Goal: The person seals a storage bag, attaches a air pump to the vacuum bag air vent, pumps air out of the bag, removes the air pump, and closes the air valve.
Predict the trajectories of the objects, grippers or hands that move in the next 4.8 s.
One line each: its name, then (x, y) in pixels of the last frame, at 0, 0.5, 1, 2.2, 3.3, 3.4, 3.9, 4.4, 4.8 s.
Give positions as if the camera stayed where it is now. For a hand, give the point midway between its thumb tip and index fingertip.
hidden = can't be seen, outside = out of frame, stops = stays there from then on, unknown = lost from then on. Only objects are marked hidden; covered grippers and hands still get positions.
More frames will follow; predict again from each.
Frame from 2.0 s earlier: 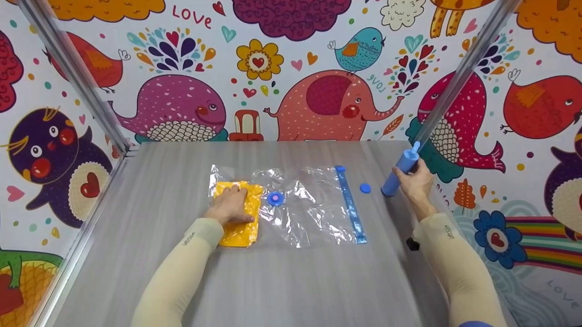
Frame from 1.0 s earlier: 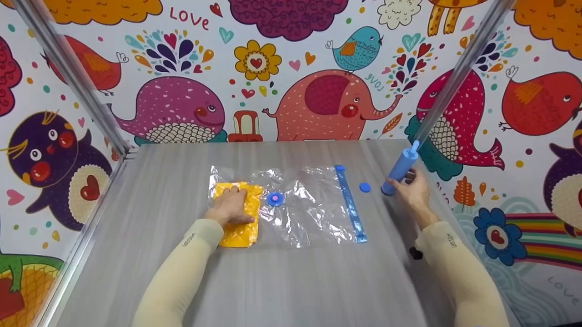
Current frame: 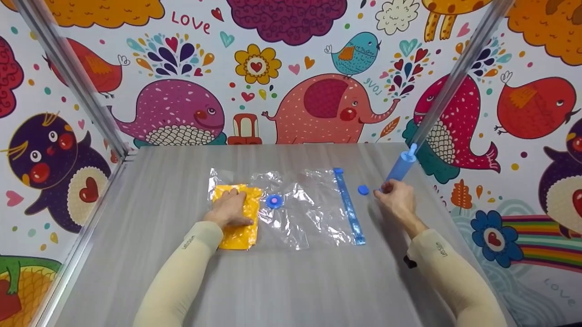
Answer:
small blue valve cap: (363, 190) (363, 190) (362, 190) (361, 188) (330, 177) (327, 177) (311, 179) (292, 188) (284, 193)
right hand: (378, 195) (363, 192) (361, 194) (361, 193) (330, 182) (326, 182) (310, 184) (292, 193) (282, 201)

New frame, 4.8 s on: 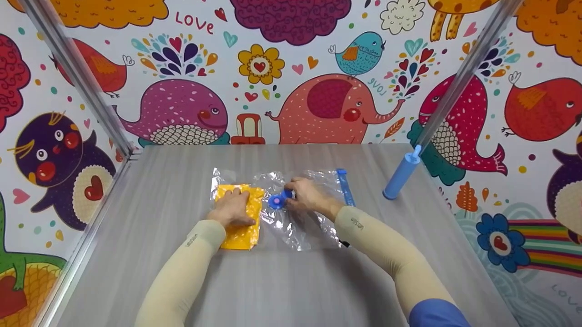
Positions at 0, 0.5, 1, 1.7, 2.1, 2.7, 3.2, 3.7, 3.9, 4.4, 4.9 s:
small blue valve cap: (286, 193) (279, 198) (276, 199) stops

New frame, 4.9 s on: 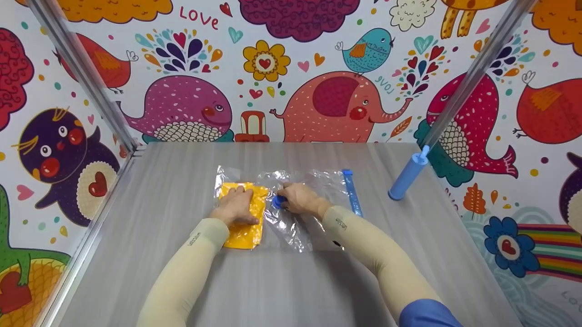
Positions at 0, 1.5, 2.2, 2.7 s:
right hand: (280, 207) (281, 207) (278, 207) (302, 208)

